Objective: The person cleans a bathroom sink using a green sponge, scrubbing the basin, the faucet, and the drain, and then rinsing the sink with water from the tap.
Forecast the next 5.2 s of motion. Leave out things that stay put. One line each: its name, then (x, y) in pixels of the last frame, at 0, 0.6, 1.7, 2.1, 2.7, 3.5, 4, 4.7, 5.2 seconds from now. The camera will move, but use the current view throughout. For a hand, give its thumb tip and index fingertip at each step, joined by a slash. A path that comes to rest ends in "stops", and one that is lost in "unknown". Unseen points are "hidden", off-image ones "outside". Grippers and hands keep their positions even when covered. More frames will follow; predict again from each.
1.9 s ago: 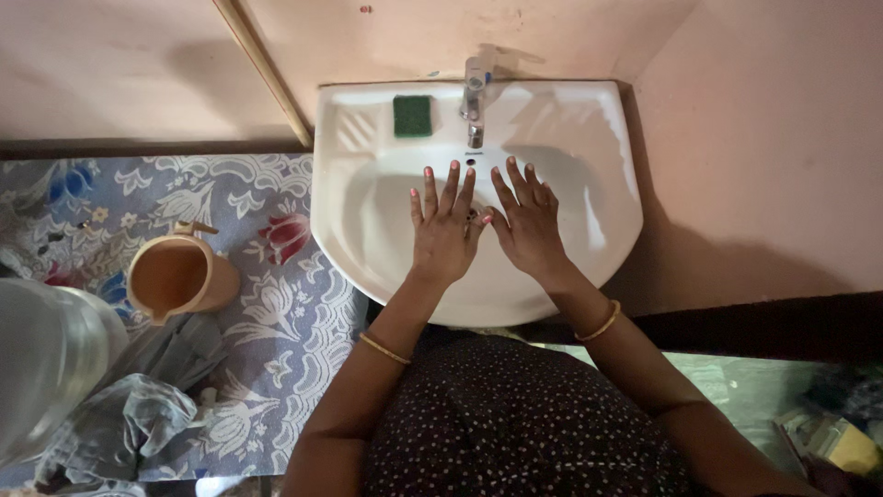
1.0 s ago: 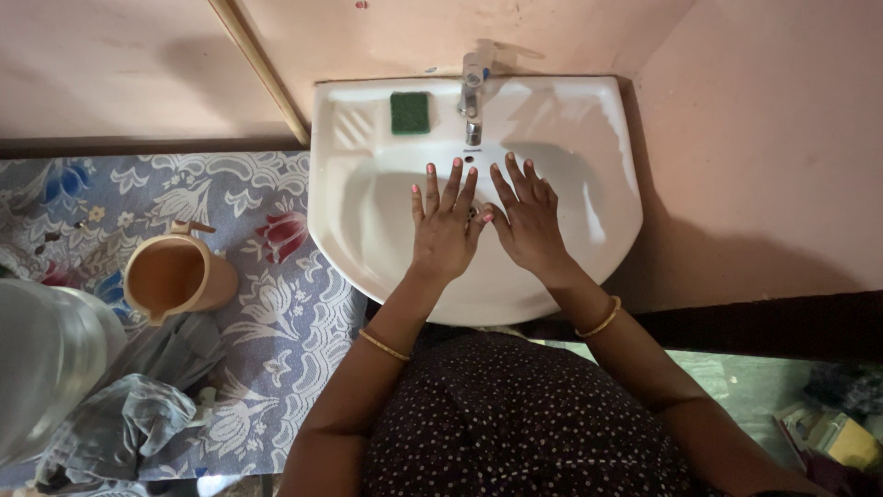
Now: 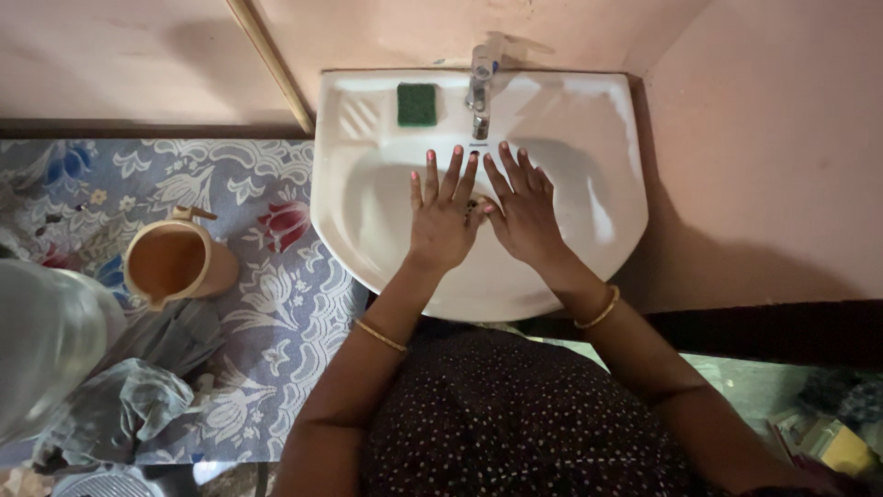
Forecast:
green scouring sponge: (417, 105) (417, 105) (417, 105) (417, 105) (400, 98) (389, 232) (387, 238) stops
left hand: (488, 207)/(472, 157) (442, 211)/(420, 158) (387, 254)/(360, 222) (383, 253)/(362, 225) (381, 251)/(356, 226) (372, 249)/(359, 249) stops
right hand: (486, 205)/(488, 157) (475, 147)/(484, 105) (473, 140)/(470, 146) (443, 148)/(448, 158) (384, 155)/(374, 114) (467, 146)/(460, 153) (500, 107)/(503, 118) (488, 85)/(479, 63) (481, 98)/(481, 96)

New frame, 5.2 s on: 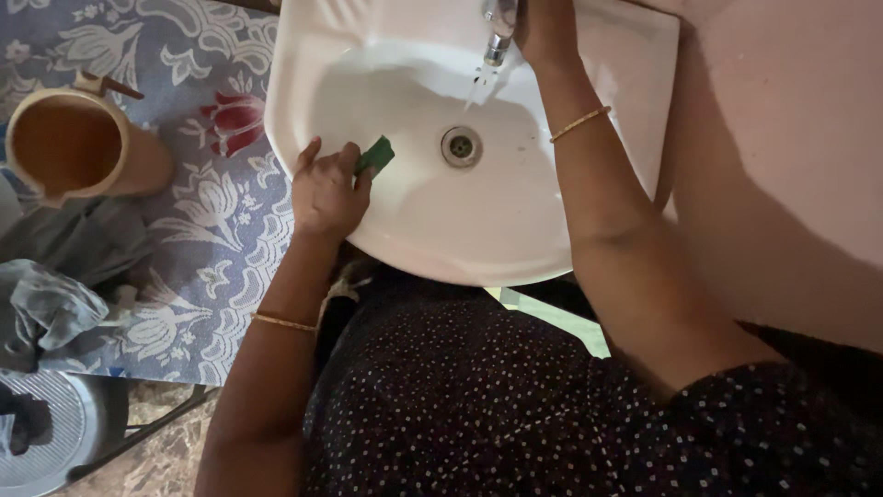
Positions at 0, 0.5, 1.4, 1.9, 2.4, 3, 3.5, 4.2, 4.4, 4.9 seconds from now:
small blue soap piece: hidden hidden (579, 61) (615, 84) (517, 101) (452, 89) outside hidden hidden hidden

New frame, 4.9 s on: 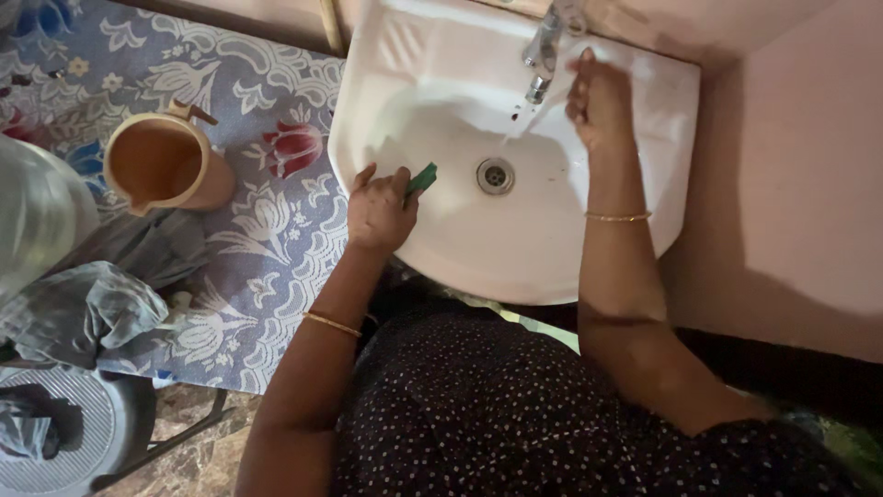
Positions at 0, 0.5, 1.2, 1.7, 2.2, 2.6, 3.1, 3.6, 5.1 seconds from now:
green scouring sponge: (421, 181) (422, 180) (422, 183) (423, 181) (424, 182) (424, 183) (424, 181) (425, 182) (580, 86)
small blue soap piece: hidden hidden hidden hidden hidden hidden (624, 65) (573, 58) (573, 58)
left hand: (415, 193)/(405, 190) (418, 190)/(406, 186) (417, 192)/(407, 188) (418, 192)/(407, 190) (419, 191)/(408, 188) (419, 193)/(408, 189) (419, 192)/(408, 190) (419, 193)/(410, 190) (572, 82)/(595, 32)
right hand: (582, 57)/(581, 69) (521, 101)/(515, 104) (583, 83)/(575, 78) (578, 81)/(571, 86) (516, 119)/(508, 113) (595, 77)/(591, 81) (607, 67)/(600, 68) (608, 71)/(611, 55) (578, 112)/(575, 93)

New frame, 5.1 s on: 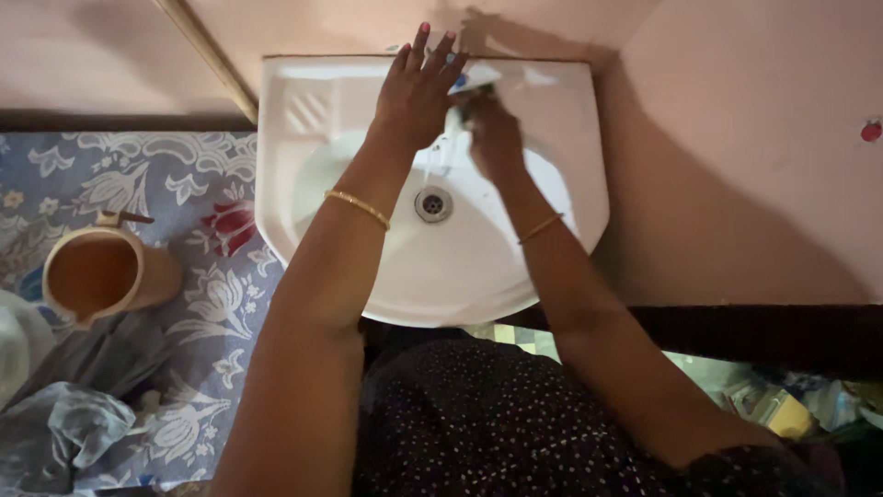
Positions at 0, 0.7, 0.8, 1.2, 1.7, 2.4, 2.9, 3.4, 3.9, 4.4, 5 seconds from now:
green scouring sponge: (476, 101) (545, 98) (552, 100) (511, 102) (504, 92) (524, 95) (457, 86) (547, 91) (546, 96) (499, 86) (498, 90)
left hand: (457, 102)/(462, 52) (465, 66)/(455, 59) (464, 66)/(454, 60) (450, 74)/(456, 61) (403, 145)/(390, 93) (303, 206)/(295, 166) stops
right hand: (482, 124)/(474, 107) (532, 115)/(532, 85) (535, 115)/(544, 89) (499, 122)/(497, 93) (496, 119)/(496, 94) (511, 109)/(521, 86) (450, 95)/(442, 74) (534, 98)/(537, 84) (533, 106)/(526, 85) (498, 109)/(486, 82) (491, 114)/(485, 87)

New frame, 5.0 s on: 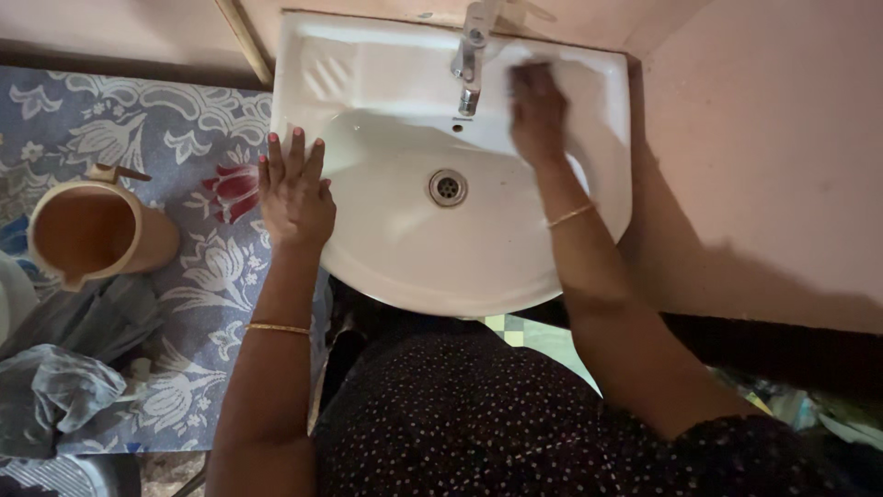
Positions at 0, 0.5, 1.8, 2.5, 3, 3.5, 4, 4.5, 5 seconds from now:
green scouring sponge: (530, 79) (500, 78) (535, 94) (578, 73) (591, 77) (562, 73) (504, 74) (499, 87) (491, 92)
left hand: (325, 183)/(320, 142) (322, 184)/(316, 143) (322, 182)/(316, 142) (321, 185)/(314, 144) (325, 182)/(319, 143) (329, 184)/(322, 145) (327, 184)/(321, 145) (324, 179)/(319, 142) (319, 184)/(300, 143)
right hand: (520, 102)/(517, 74) (492, 105)/(495, 73) (532, 111)/(520, 89) (567, 77)/(565, 63) (577, 83)/(576, 64) (562, 85)/(554, 67) (501, 97)/(500, 67) (491, 108)/(489, 89) (472, 112)/(475, 91)

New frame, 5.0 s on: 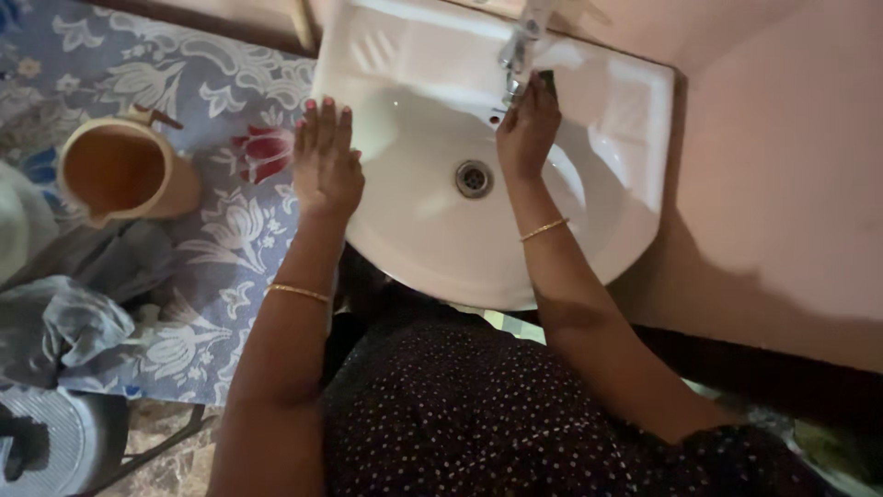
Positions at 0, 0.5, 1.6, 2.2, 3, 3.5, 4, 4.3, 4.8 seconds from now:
green scouring sponge: (539, 88) (451, 79) (367, 24) (356, 20) (349, 60) (346, 56) (339, 44) (355, 34) (371, 28)
left hand: (355, 153)/(345, 109) (349, 155)/(332, 109) stops
right hand: (517, 106)/(524, 85) (446, 105)/(439, 66) (367, 43)/(344, 29) (356, 47)/(334, 16) (358, 86)/(333, 57) (358, 75)/(334, 53) (347, 69)/(326, 36) (350, 60)/(337, 37) (364, 53)/(351, 18)

